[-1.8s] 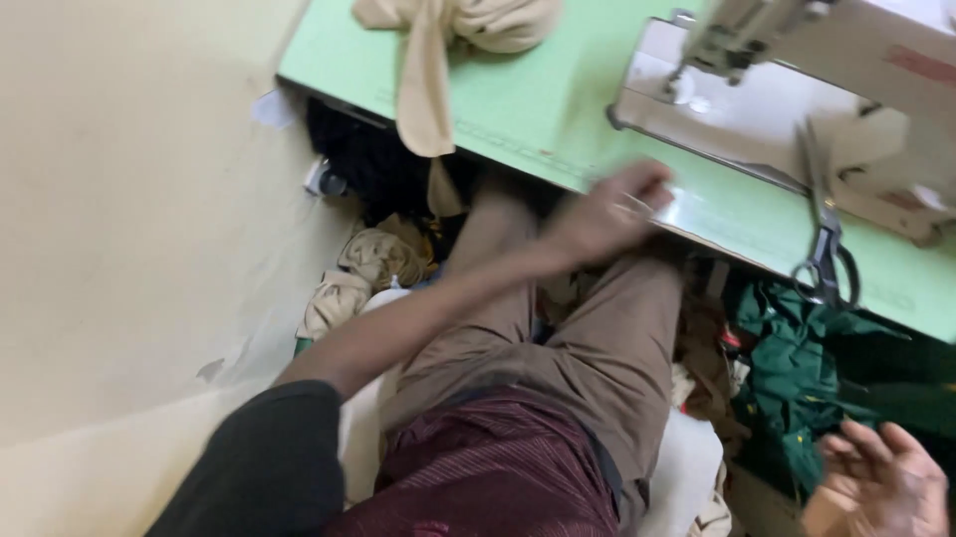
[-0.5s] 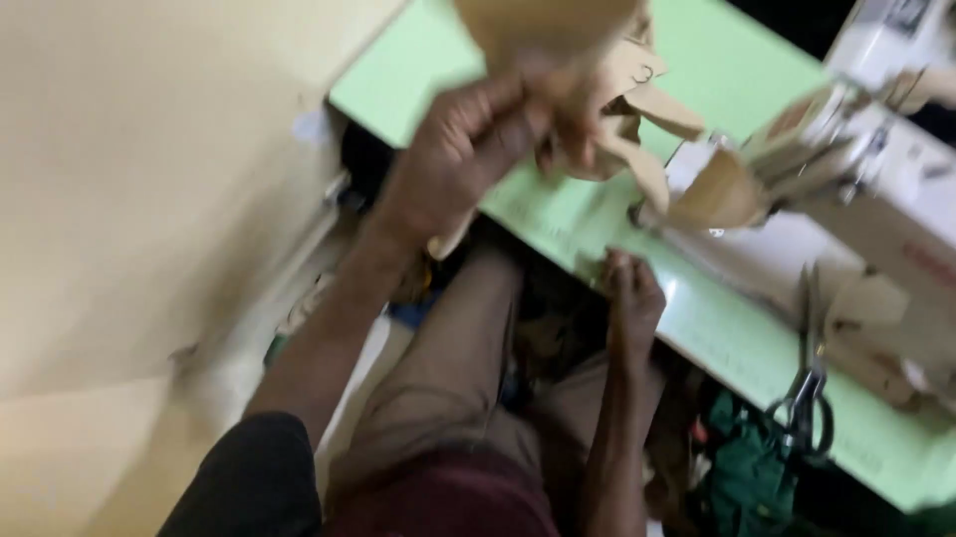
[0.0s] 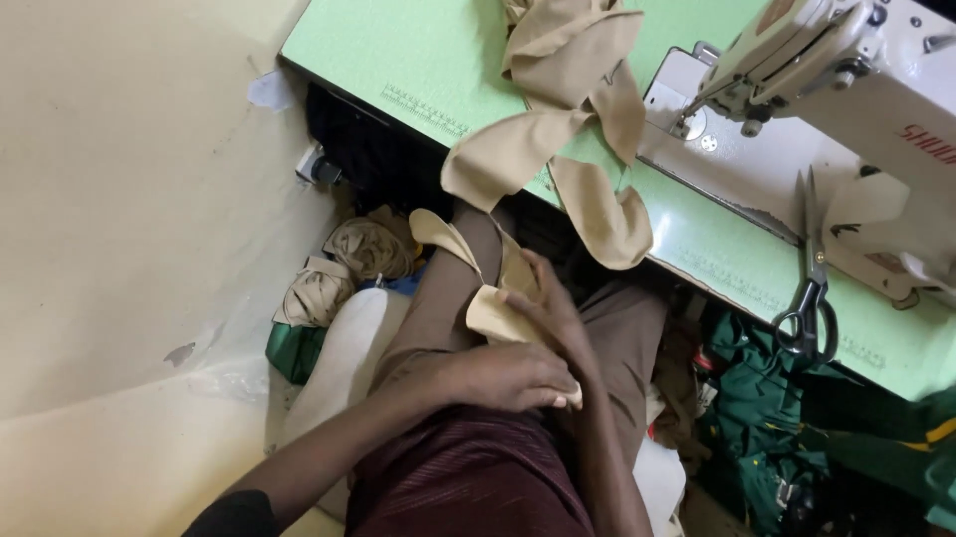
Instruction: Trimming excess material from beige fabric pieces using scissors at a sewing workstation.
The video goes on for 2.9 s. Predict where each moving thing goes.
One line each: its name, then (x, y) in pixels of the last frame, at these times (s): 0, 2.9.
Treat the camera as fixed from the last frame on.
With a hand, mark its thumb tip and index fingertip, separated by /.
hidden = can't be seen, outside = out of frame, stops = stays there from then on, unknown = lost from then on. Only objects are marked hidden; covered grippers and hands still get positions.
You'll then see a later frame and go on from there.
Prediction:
chain of beige fabric pieces: (538, 172) (375, 295)
left hand: (567, 401)/(571, 402) (300, 288)/(300, 229)
right hand: (509, 292)/(524, 249) (565, 361)/(544, 349)

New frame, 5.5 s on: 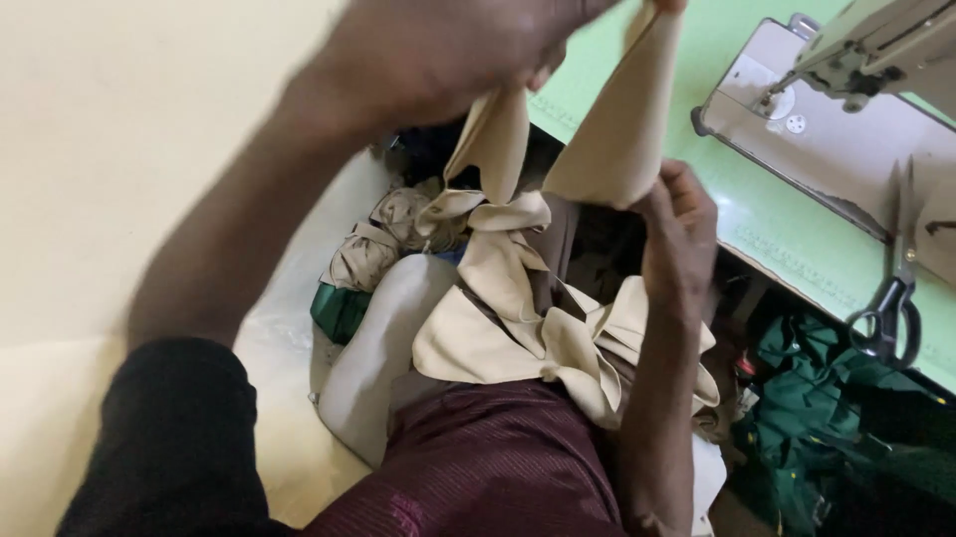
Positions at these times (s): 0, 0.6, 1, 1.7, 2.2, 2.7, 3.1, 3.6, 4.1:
black-handled scissors: (901, 272) (901, 272) (901, 272) (901, 272) (901, 272) (861, 291) (588, 300) (553, 258) (780, 152)
chain of beige fabric pieces: (523, 283) (575, 320) (594, 320) (571, 317) (583, 323) (553, 313) (519, 300) (485, 293) (527, 298)
left hand: (606, 49)/(611, 66) (689, 216)/(698, 211) (722, 246)/(743, 244) (697, 270)/(728, 251) (672, 253)/(682, 261) (605, 202)/(610, 206) (534, 146)/(536, 160) (503, 169)/(510, 178) (647, 252)/(660, 210)
right hand: (632, 176)/(625, 166) (699, 224)/(702, 221) (730, 253)/(729, 247) (713, 268)/(728, 254) (778, 276)/(780, 275) (792, 346)/(807, 339) (589, 356)/(576, 374) (530, 334)/(551, 342) (646, 230)/(683, 213)

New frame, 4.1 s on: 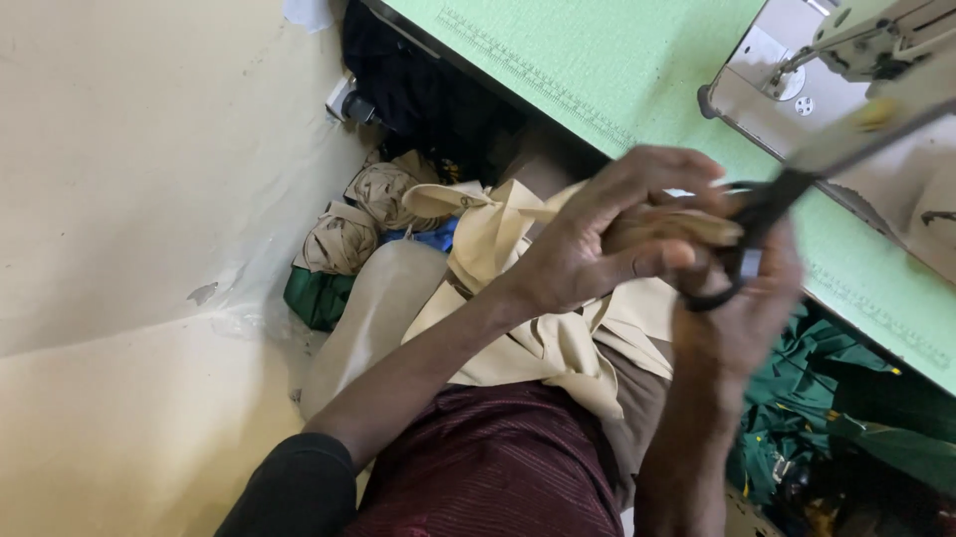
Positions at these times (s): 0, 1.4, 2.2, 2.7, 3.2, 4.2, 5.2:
black-handled scissors: (829, 157) (599, 150) (632, 225) (800, 148) outside (622, 114) (622, 222)
chain of beige fabric pieces: (538, 306) (517, 267) (514, 295) (549, 317) (530, 281) (516, 266) (539, 285)
left hand: (677, 264)/(691, 216) (543, 73)/(542, 100) (549, 158)/(562, 171) (580, 259)/(588, 220) (551, 112)/(537, 103) (551, 107)/(544, 122) (582, 119)/(587, 124)
right hand: (669, 233)/(704, 212) (597, 219)/(581, 253) (596, 315)/(609, 320) (698, 252)/(715, 220) (945, 41)/(954, 41) (606, 192)/(583, 221) (582, 288)/(584, 299)

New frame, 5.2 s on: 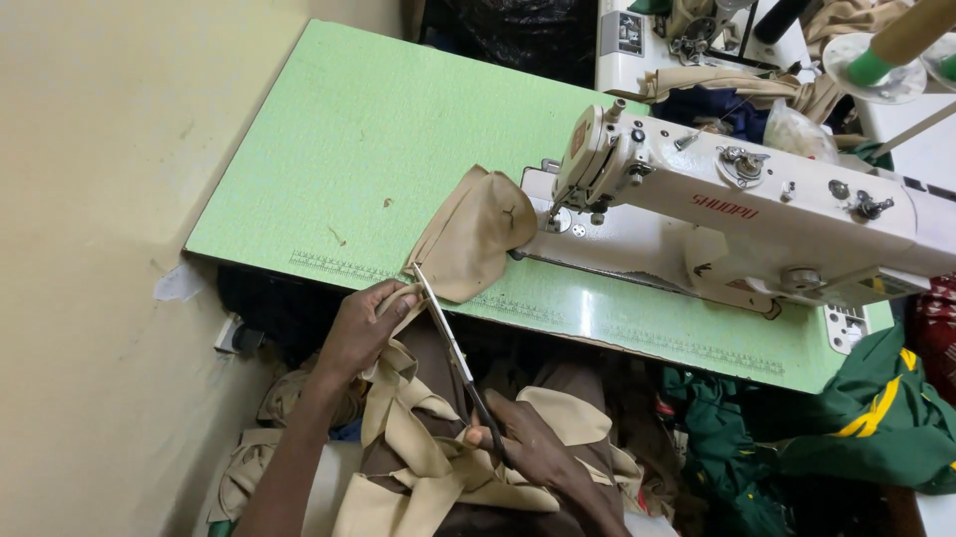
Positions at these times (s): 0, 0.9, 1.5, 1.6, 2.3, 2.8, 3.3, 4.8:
black-handled scissors: (460, 365) (499, 287) (527, 278) (511, 280) (501, 296) (710, 245) (908, 316) (885, 275)
chain of beige fabric pieces: (433, 440) (465, 435) (472, 429) (473, 435) (480, 445) (482, 413) (486, 384) (541, 415)
left hand: (413, 296)/(425, 295) (425, 325)/(441, 310) (431, 340)/(453, 318) (452, 346)/(469, 318) (471, 377)/(473, 330) (421, 395)/(426, 383) (288, 322)/(293, 284) (469, 393)/(488, 371)
right hand: (463, 428)/(479, 436) (447, 367)/(465, 352) (479, 348)/(487, 340) (471, 351)/(477, 344) (464, 364)/(472, 363) (584, 337)/(591, 328) (787, 327)/(828, 319) (718, 325)/(746, 314)

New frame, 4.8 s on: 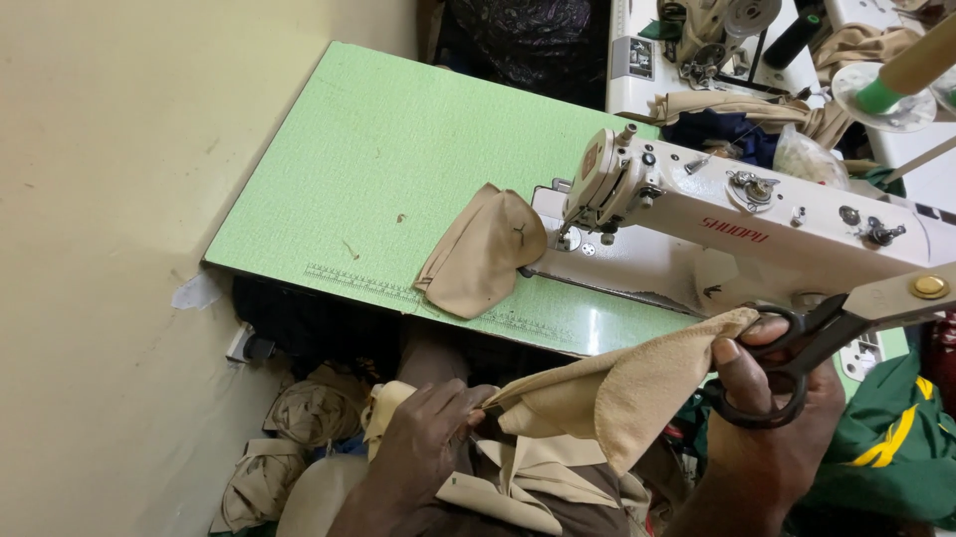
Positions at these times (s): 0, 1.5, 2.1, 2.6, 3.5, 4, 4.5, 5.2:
black-handled scissors: (889, 301) (448, 332) (459, 359) (502, 265) (522, 257) (472, 421) (484, 393) (568, 299)
chain of beige fabric pieces: (545, 433) (431, 424) (422, 424) (452, 434) (451, 431) (409, 419) (416, 432) (473, 450)
left hand: (473, 407)/(492, 386) (404, 274)/(416, 290) (387, 278)/(398, 285) (428, 316)/(434, 329) (441, 335)/(443, 326) (389, 310)/(395, 318) (398, 326)/(406, 328) (521, 390)/(516, 357)
right hand: (723, 347)/(751, 336) (458, 386)/(454, 406) (473, 414)/(477, 437) (447, 340)/(468, 328) (473, 310)/(490, 306) (492, 480)/(491, 491) (486, 467)/(498, 470) (504, 385)/(520, 372)

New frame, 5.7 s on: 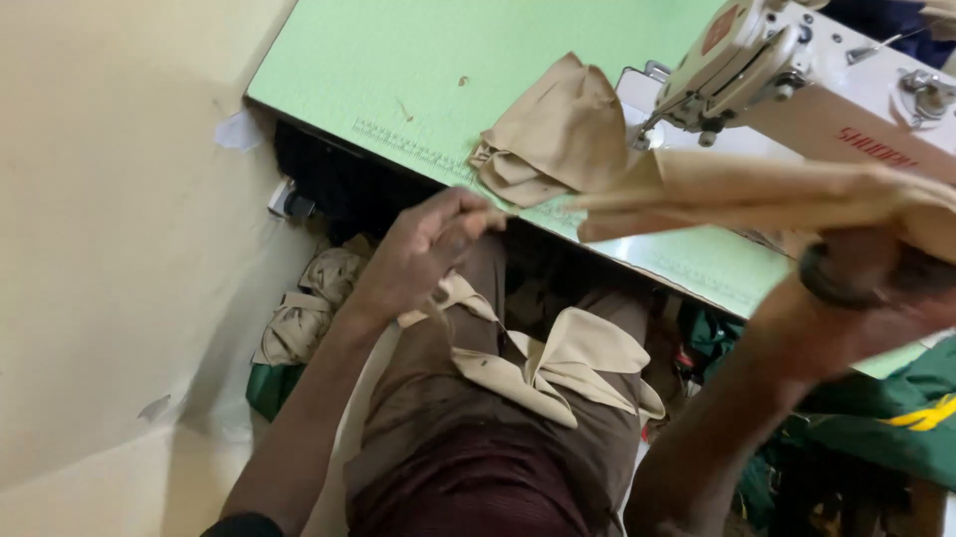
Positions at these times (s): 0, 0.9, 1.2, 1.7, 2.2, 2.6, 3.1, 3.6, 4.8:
black-handled scissors: (851, 272) (499, 235) (507, 217) (515, 225) (516, 215) (517, 229) (496, 313) (552, 259) outside
chain of beige fabric pieces: (538, 336) (469, 318) (470, 317) (476, 326) (477, 323) (467, 307) (446, 303) (453, 326) (615, 271)
left hand: (492, 234)/(502, 243) (451, 162)/(468, 177) (454, 183)/(460, 198) (474, 204)/(477, 197) (473, 194)/(477, 179) (460, 203)/(461, 216) (435, 192)/(417, 213) (435, 218)/(460, 243) (551, 238)/(563, 234)
right hand: (871, 235)/(901, 214) (500, 292)/(485, 311) (506, 271)/(492, 293) (516, 274)/(500, 295) (517, 271)/(502, 291) (521, 282)/(510, 303) (515, 374)/(504, 381) (527, 347)/(535, 344) (930, 204)/outside

